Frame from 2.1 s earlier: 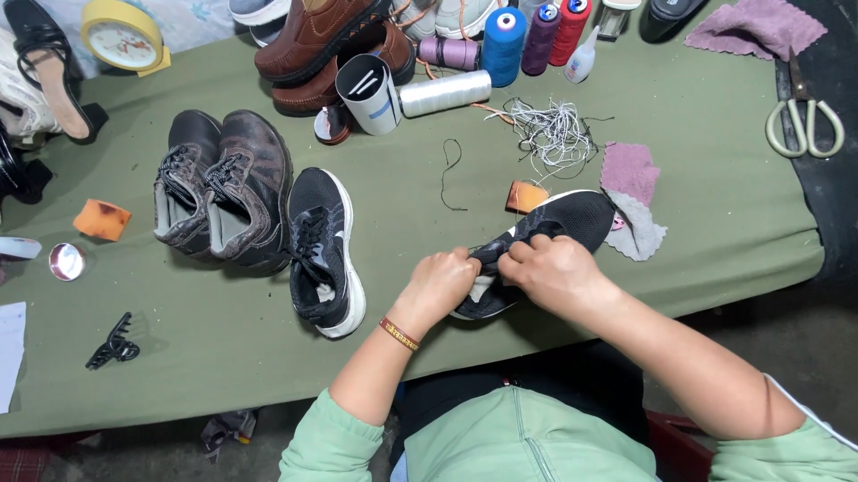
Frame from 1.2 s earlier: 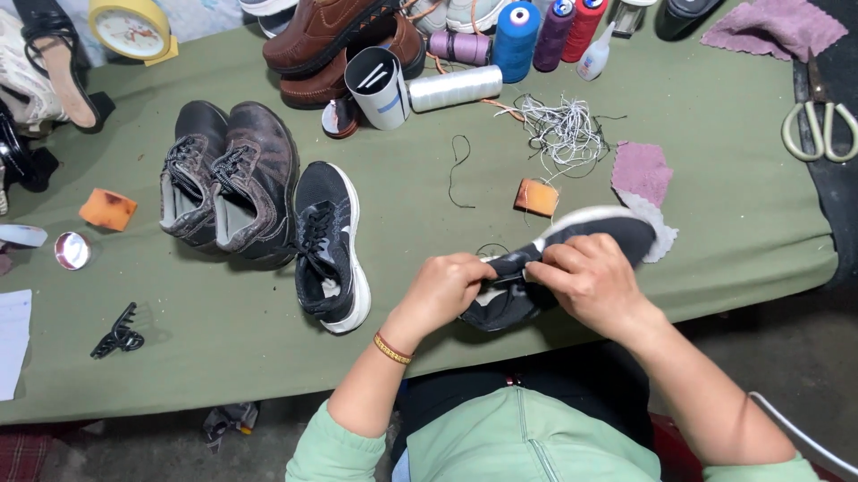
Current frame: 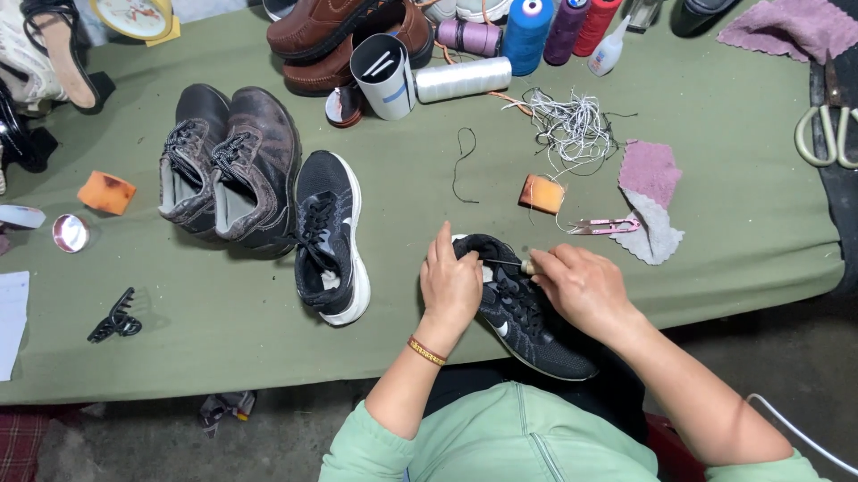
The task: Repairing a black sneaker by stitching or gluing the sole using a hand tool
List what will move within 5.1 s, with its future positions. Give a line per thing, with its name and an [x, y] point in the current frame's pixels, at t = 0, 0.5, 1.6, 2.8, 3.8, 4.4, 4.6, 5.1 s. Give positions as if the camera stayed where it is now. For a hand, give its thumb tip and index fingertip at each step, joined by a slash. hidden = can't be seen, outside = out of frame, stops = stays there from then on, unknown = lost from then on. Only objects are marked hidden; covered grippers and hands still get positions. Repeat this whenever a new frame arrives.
black sneaker with white sole: [519, 309] [522, 308] [524, 308] [523, 319] [529, 296] [526, 290] [539, 290] [540, 283]
wooden-handled awl: [527, 266] [528, 267] [522, 270] [510, 265] [563, 270] [560, 303] [566, 329] [567, 340]
left hand: [476, 267]/[475, 258] [478, 259]/[475, 257] [476, 260]/[488, 258] [479, 253]/[481, 255] [474, 255]/[491, 211] [471, 258]/[477, 248] [459, 261]/[465, 260] [451, 265]/[462, 259]
right hand: [539, 279]/[535, 259] [540, 278]/[536, 261] [541, 284]/[532, 271] [523, 270]/[529, 274] [554, 285]/[557, 262] [564, 317]/[542, 303] [566, 348]/[540, 316] [560, 356]/[545, 323]

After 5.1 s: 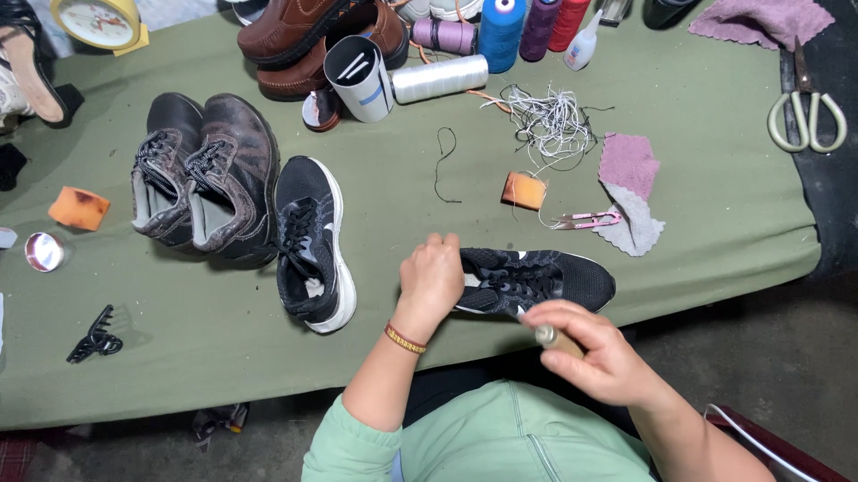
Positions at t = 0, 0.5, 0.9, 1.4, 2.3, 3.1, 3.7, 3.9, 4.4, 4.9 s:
black sneaker with white sole: [526, 281] [520, 276] [519, 261] [526, 255] [489, 239] [473, 231] [468, 242] stops
wooden-handled awl: [552, 339] [548, 283] [539, 310] [552, 288] [536, 258] [527, 277] [593, 218] [582, 221] [594, 231] [594, 231]
black stitching thread: hidden hidden hidden hidden [482, 285] [481, 283] [474, 286] [467, 297] [489, 303] [509, 308]
left hand: [437, 268]/[447, 261] [446, 257]/[455, 251] [448, 247]/[453, 239] [478, 281]/[487, 271] [484, 287]/[482, 282] [479, 282]/[472, 281] [470, 294]/[462, 292] [465, 302]/[457, 302] [497, 371]/[481, 373] [499, 267]/[506, 263]
right hand: [546, 355]/[530, 323] [543, 287]/[535, 275] [534, 320]/[526, 301] [527, 288]/[538, 292] [516, 273]/[529, 263] [532, 282]/[540, 279] [589, 231]/[602, 211] [586, 238]/[596, 219] [508, 298]/[502, 297] [513, 316]/[508, 316]

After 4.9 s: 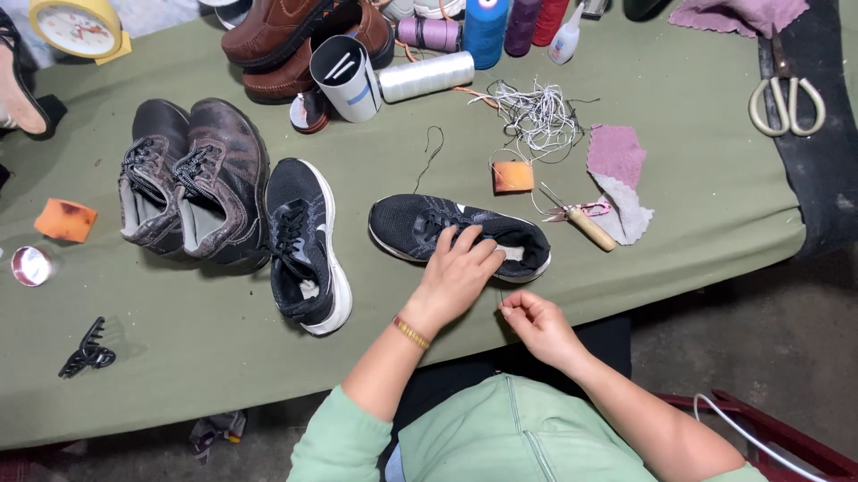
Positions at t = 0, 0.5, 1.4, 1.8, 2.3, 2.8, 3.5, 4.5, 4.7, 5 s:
black sneaker with white sole: [459, 236] [470, 244] [458, 246] [458, 246] [458, 249] [460, 250] [460, 252] [489, 275] [498, 279] [504, 265]
wooden-handled awl: [582, 221] [582, 221] [582, 215] [541, 289] [514, 295] [517, 293] [524, 287] [506, 245] [496, 231] [581, 198]
black stitching thread: [500, 299] [506, 290] [493, 268] [493, 268] [493, 268] [493, 268] [493, 268] hidden hidden hidden
left hand: [491, 261]/[497, 257] [478, 247]/[474, 225] [456, 255]/[453, 237] [457, 251]/[450, 227] [461, 255]/[454, 234] [461, 257]/[453, 236] [460, 256]/[452, 240] [479, 282]/[472, 263] [441, 268]/[457, 224] [437, 237]/[443, 221]
right hand: [506, 310]/[502, 311] [519, 317]/[513, 315] [588, 235]/[595, 217] [545, 309]/[538, 279] [519, 314]/[514, 290] [523, 314]/[516, 290] [530, 307]/[524, 283] [493, 261]/[500, 249] [491, 252]/[495, 235] [528, 214]/[543, 200]

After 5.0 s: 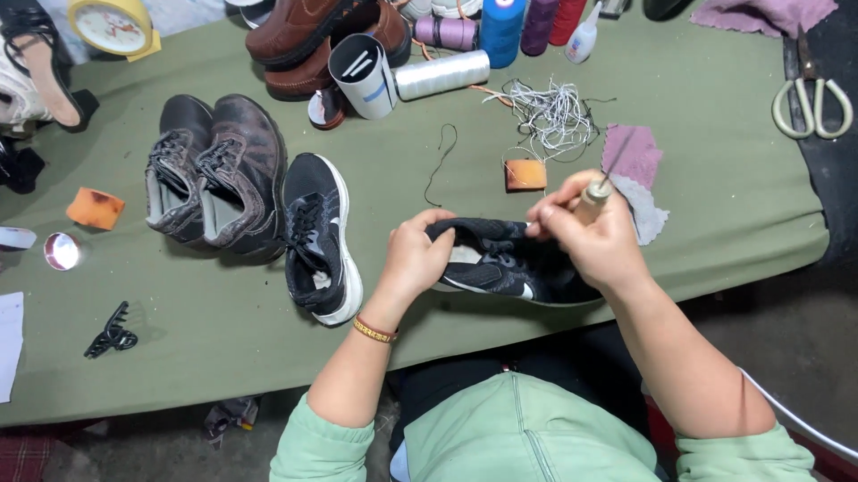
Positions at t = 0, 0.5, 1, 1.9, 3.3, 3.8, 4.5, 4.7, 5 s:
black sneaker with white sole: [516, 262] [530, 254] [528, 256] [530, 245] [536, 251] [555, 245] [583, 278] [596, 287] [605, 294]
wooden-handled awl: [595, 194] [498, 224] [499, 221] [532, 249] [505, 267] [512, 276] hidden hidden hidden
left hand: [450, 232]/[456, 217] [460, 240]/[465, 224] [455, 245]/[464, 227] [457, 237]/[463, 227] [459, 240]/[466, 229] [468, 243]/[472, 227] [518, 313]/[537, 311] [515, 329]/[534, 325] [523, 330]/[539, 330]
right hand: [542, 210]/[557, 197] [485, 249]/[487, 242] [483, 246]/[486, 240] [534, 264]/[523, 253] [509, 281]/[508, 269] [517, 295]/[513, 265] [521, 313]/[537, 290] [523, 322]/[537, 299] [534, 345]/[545, 325]

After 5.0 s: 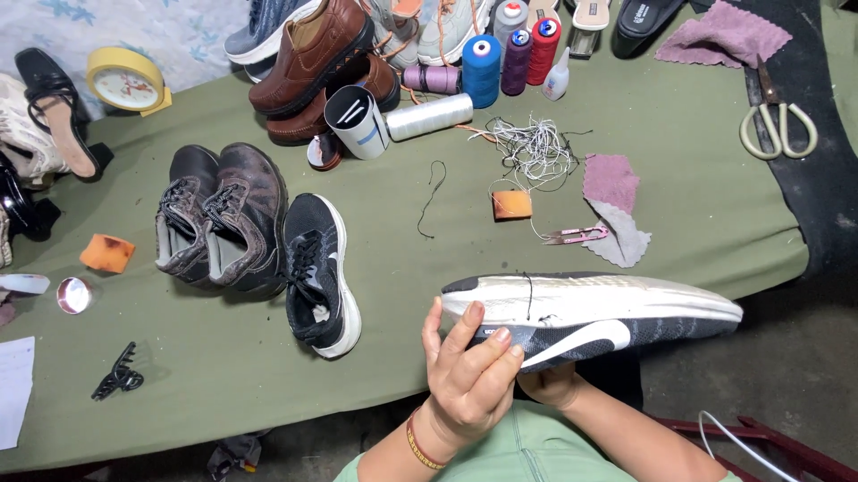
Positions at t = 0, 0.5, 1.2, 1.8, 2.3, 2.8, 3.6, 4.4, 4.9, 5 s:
black sneaker with white sole: [587, 316] [626, 329] [559, 325] [561, 310] [580, 320] stops
left hand: [504, 353]/[518, 352] [512, 373]/[527, 370] [459, 343]/[443, 287] [470, 376]/[468, 327] [480, 387]/[475, 341] [485, 384]/[477, 339] [488, 396]/[480, 350] [493, 394]/[483, 345] [494, 384]/[482, 338] [495, 385]/[483, 339]
right hand: [527, 370]/[537, 349] [552, 399]/[558, 382] [533, 363]/[529, 348] [538, 378]/[550, 367] [543, 390]/[549, 377] [550, 380]/[564, 385] [550, 376]/[555, 357] [553, 384]/[549, 370] [561, 369]/[570, 370] [564, 370]/[577, 374]

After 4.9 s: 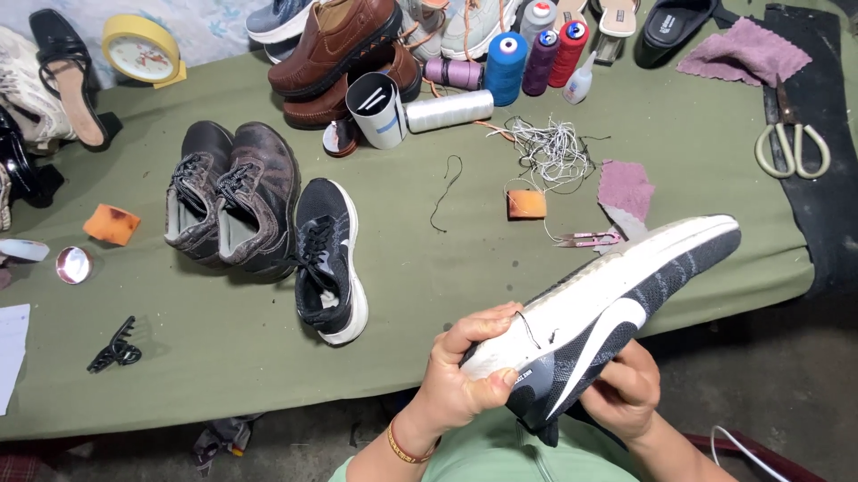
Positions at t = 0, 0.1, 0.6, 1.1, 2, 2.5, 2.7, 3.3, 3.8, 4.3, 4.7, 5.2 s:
black sneaker with white sole: [599, 315] [602, 314] [593, 310] [600, 313] [582, 307] [581, 305] [587, 310] [587, 305] [592, 312] [597, 317] stops
right hand: [575, 366]/[586, 367] [578, 367]/[592, 371] [565, 379]/[566, 370] [569, 382]/[568, 381] [557, 376]/[547, 378] [556, 370]/[562, 363] [561, 380]/[556, 384] [560, 371]/[574, 381] [567, 362]/[576, 376] [564, 373]/[582, 388] [565, 386]/[562, 378] [563, 383]/[562, 387]

